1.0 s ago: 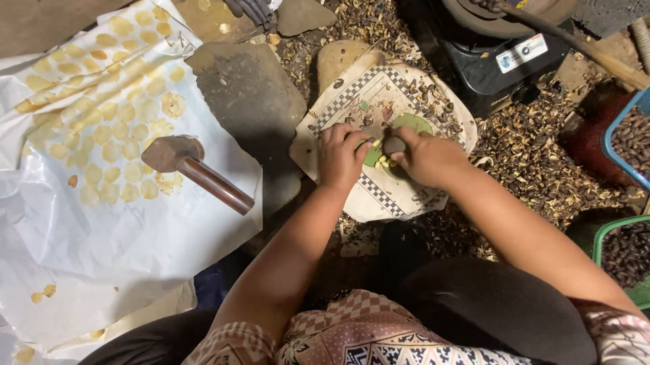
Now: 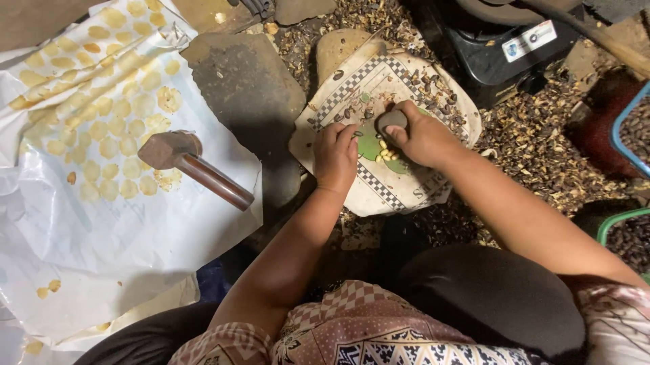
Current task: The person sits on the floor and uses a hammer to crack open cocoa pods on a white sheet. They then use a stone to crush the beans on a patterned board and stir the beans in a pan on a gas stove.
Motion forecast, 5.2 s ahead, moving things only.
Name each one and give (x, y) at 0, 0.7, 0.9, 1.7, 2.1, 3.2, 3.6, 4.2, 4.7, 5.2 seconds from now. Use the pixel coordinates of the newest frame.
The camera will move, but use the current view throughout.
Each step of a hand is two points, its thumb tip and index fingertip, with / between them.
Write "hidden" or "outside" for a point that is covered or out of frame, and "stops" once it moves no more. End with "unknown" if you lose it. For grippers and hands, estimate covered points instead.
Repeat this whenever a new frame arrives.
round grey stone: (391, 123) (378, 127) (377, 127) (395, 126) (363, 134) (372, 141) (352, 137) (390, 125) (430, 128) (473, 130)
left hand: (356, 140)/(358, 127) (362, 150)/(354, 133) (354, 148)/(354, 132) (350, 140)/(349, 127) (352, 140)/(349, 131) (350, 140)/(352, 120) (349, 152)/(334, 123) (365, 156)/(343, 120) (443, 280)/(464, 259) (406, 239)/(405, 229)
right hand: (390, 135)/(395, 115) (377, 143)/(380, 117) (375, 139)/(378, 113) (390, 133)/(399, 113) (365, 151)/(367, 130) (373, 153)/(377, 133) (358, 151)/(356, 128) (396, 139)/(399, 117) (411, 105)/(413, 104) (413, 140)/(412, 138)

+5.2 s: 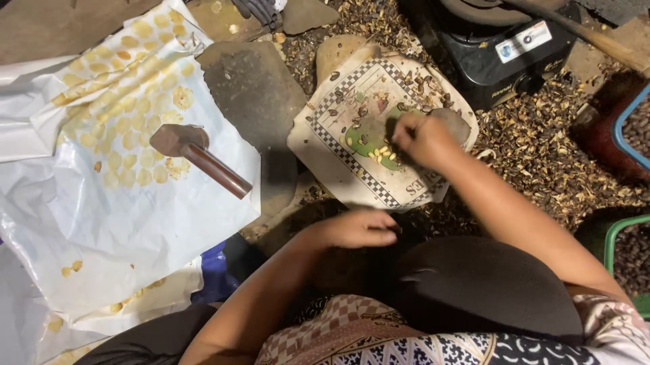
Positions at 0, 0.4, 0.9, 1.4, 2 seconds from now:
handful of pale shelled beans: (382, 154) (382, 154) (374, 155) (362, 162) (350, 169)
left hand: (390, 234)/(393, 226) (365, 174)/(366, 170) (336, 148)/(340, 149) (345, 139)/(342, 140) (348, 153)/(357, 154)
right hand: (399, 139)/(399, 137) (398, 154)/(400, 149) (384, 154)/(378, 151) (374, 163)/(371, 154) (369, 152)/(369, 148)

